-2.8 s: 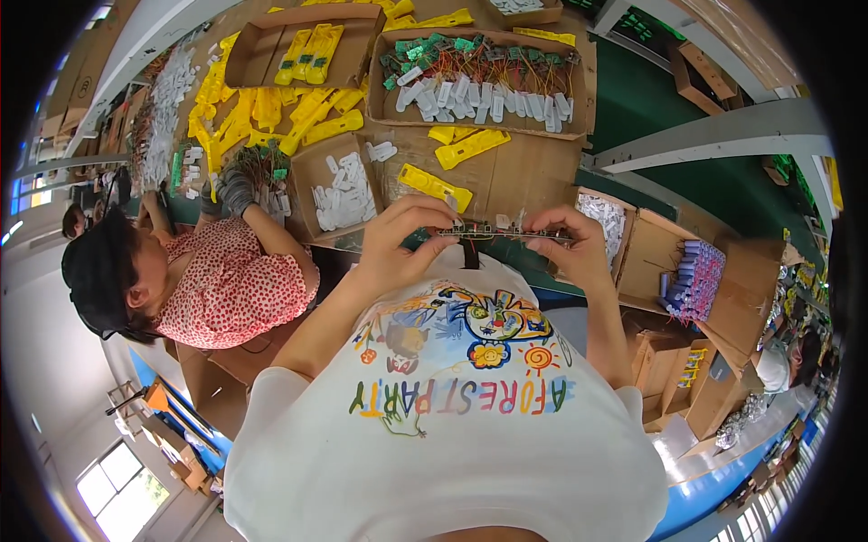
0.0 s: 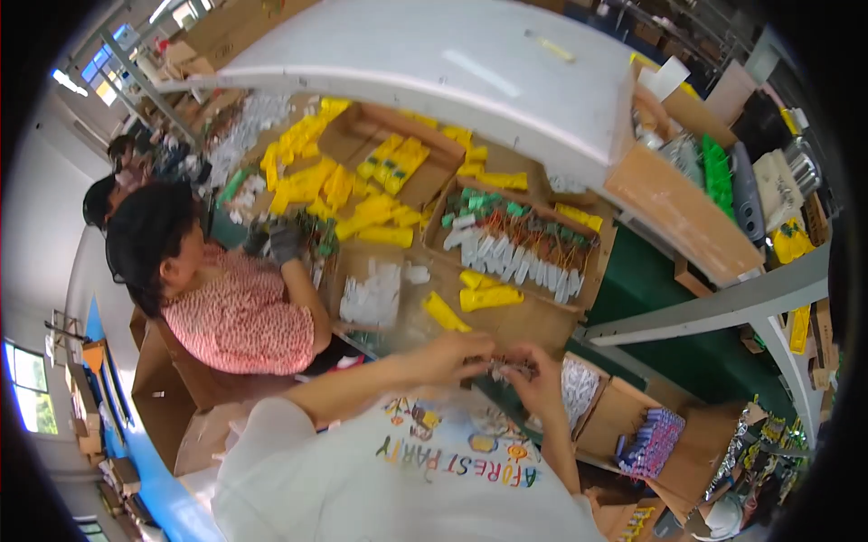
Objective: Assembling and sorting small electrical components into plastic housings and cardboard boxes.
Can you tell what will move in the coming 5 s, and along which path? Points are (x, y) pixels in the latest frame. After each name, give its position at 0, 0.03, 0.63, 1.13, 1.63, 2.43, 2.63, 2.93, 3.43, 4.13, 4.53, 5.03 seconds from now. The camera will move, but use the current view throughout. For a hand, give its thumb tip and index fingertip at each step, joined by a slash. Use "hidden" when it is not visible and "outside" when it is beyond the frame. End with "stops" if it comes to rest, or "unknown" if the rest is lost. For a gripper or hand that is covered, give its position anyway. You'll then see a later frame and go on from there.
bunch of green circuit boards with wires and white parts: (505, 367) (504, 367) (481, 341) (465, 320) (472, 317) (459, 326) (477, 324) (475, 318) (475, 321) (533, 236) hidden hidden
left hand: (484, 372)/(488, 361) (483, 372)/(487, 362) (464, 324)/(483, 324) (455, 302)/(466, 304) (452, 298)/(464, 295) (445, 296)/(460, 297) (447, 282)/(465, 285) (481, 317)/(490, 308) (479, 322)/(485, 312) (529, 223)/(528, 205) (415, 310)/(416, 301) (413, 330)/(409, 312)
right hand: (504, 373)/(512, 357) (502, 375)/(508, 357) (512, 331)/(503, 329) (479, 329)/(486, 315) (488, 306)/(477, 303) (465, 329)/(468, 333) (496, 302)/(488, 307) (507, 296)/(494, 296) (507, 295)/(494, 293) (556, 212)/(552, 205) (523, 293)/(525, 283) (515, 270)/(517, 255)

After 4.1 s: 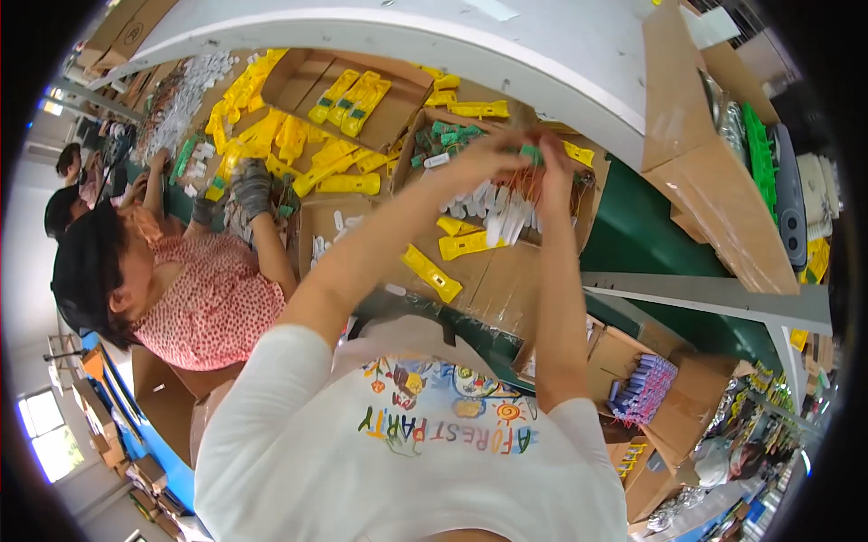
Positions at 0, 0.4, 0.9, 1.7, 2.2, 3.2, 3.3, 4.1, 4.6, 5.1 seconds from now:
small cardboard tray of white plastic parts: (335, 230) (335, 230) (335, 230) (335, 230) (343, 248) (386, 233) (387, 210) (391, 385) (453, 473) (516, 499)
left hand: (518, 163)/(515, 141) (393, 261)/(393, 250) (393, 283)/(387, 264) (374, 283)/(384, 256) (389, 295)/(398, 264) (354, 396)/(351, 387) (357, 390)/(355, 380) (414, 394)/(410, 395) (476, 453)/(473, 453) (519, 473)/(522, 469)
right hand: (549, 148)/(543, 140) (511, 232)/(512, 222) (501, 210)/(503, 194) (446, 267)/(446, 250) (427, 244)/(437, 229) (431, 208)/(428, 197) (435, 190)/(432, 179) (401, 343)/(373, 344) (425, 452)/(416, 467) (493, 499)/(500, 502)

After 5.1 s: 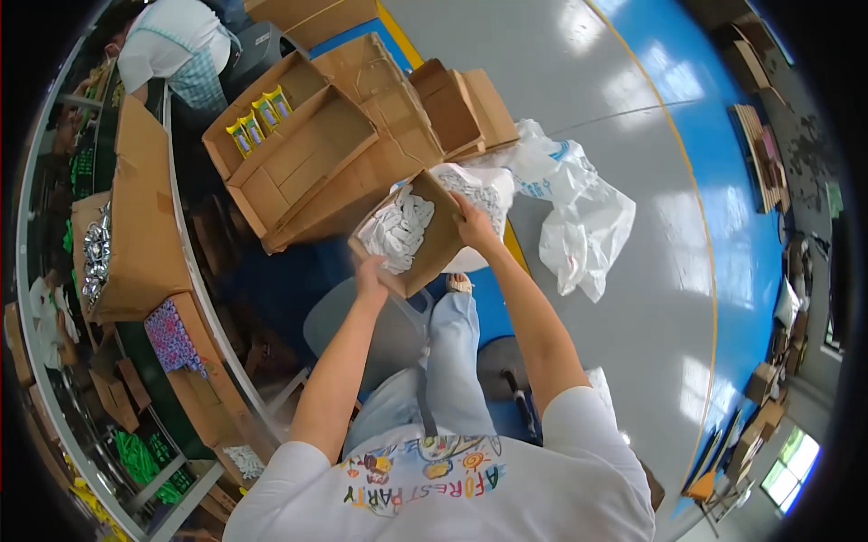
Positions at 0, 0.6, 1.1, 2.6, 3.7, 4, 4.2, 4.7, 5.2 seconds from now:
small cardboard tray of white plastic parts: (410, 232) (422, 255) (399, 257) (471, 368) (660, 356) (664, 376) (669, 375) (620, 438) (632, 426)
left hand: (385, 256)/(382, 245) (393, 268)/(379, 253) (378, 270)/(359, 259) (451, 327)/(456, 322) (669, 328)/(662, 329) (678, 350)/(669, 350) (686, 346)/(678, 346) (649, 418)/(642, 416) (653, 415)/(644, 411)
right hand: (460, 217)/(456, 196) (462, 231)/(464, 227) (460, 263)/(455, 252) (425, 474)/(426, 470) (572, 349)/(566, 344) (584, 376)/(583, 373) (586, 429)/(587, 429) (566, 443)/(562, 454) (554, 429)/(551, 439)

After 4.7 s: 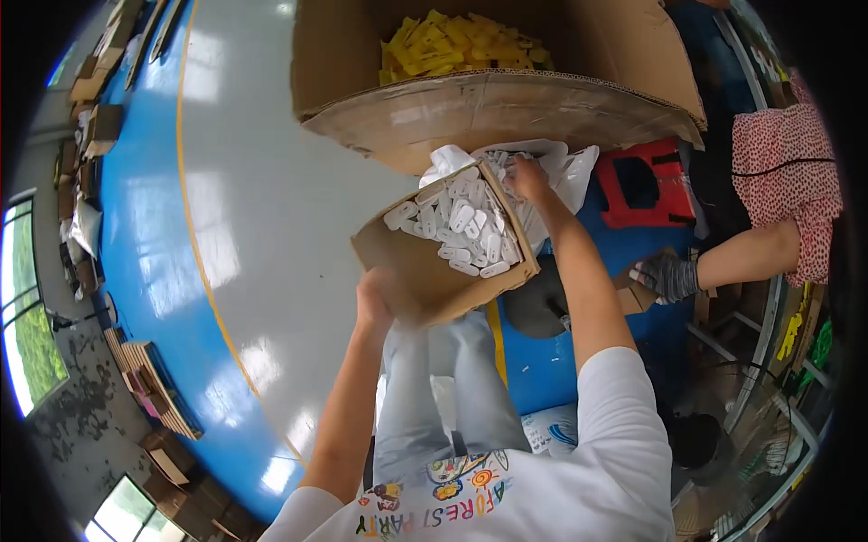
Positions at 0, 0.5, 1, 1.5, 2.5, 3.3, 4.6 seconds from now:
small cardboard tray of white plastic parts: (445, 244) (406, 249) (455, 243) (460, 208) (433, 220) (476, 207) (437, 215)
left hand: (378, 275)/(385, 263) (357, 258)/(367, 247) (393, 249)/(397, 229) (421, 218)/(407, 203) (385, 241)/(382, 217) (432, 225)/(425, 198) (393, 239)/(388, 207)
right hand: (505, 181)/(511, 157) (512, 204)/(518, 181) (528, 191)/(544, 174) (528, 186)/(539, 158) (496, 209)/(502, 192) (467, 222)/(471, 190) (529, 209)/(537, 199)

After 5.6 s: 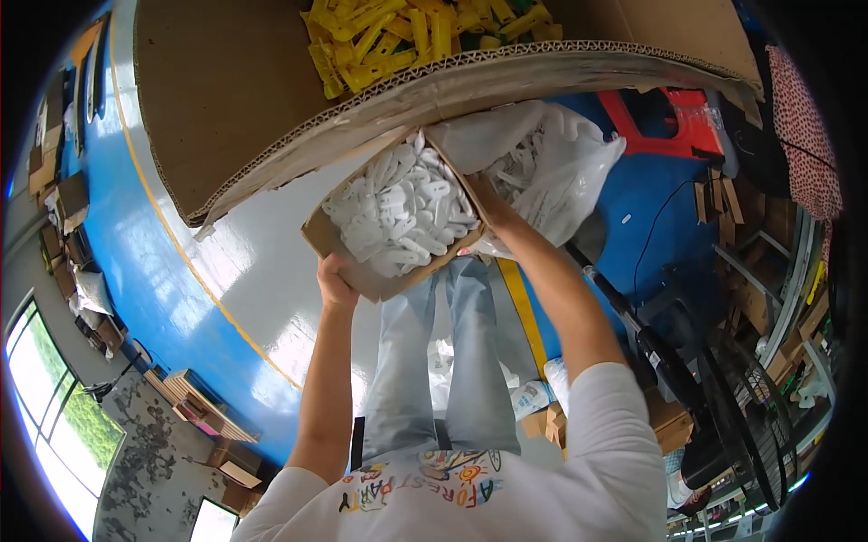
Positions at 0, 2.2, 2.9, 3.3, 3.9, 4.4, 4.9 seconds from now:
small cardboard tray of white plastic parts: (395, 215) (390, 220) (452, 191) (480, 191) (519, 412) (654, 444) (797, 284)
left hand: (345, 257)/(344, 229) (335, 275)/(337, 242) (401, 229)/(394, 187) (422, 227)/(416, 188) (468, 410)/(492, 365) (597, 407)/(591, 392) (486, 395)/(481, 384)
right hand: (462, 194)/(457, 169) (480, 203)/(478, 173) (542, 179)/(552, 154) (491, 236)/(474, 199) (563, 442)/(569, 407) (645, 476)/(648, 458) (790, 323)/(784, 310)

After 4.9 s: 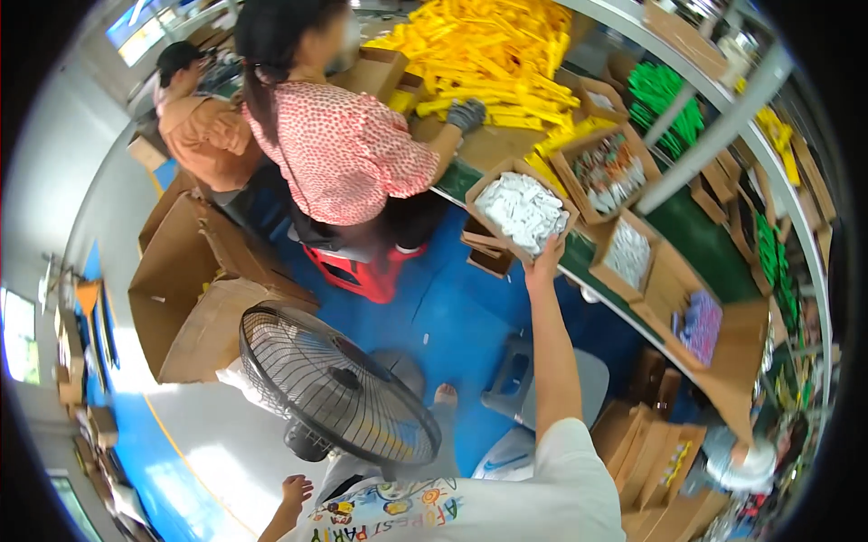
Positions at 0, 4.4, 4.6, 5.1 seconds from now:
small cardboard tray of white plastic parts: (521, 210) (506, 170) hidden hidden
small empty cardboard box: hidden (527, 293) (527, 414) (349, 484)
right hand: (556, 236)/(561, 236) (544, 319)/(548, 308) (541, 447)/(547, 436) (399, 517)/(396, 511)

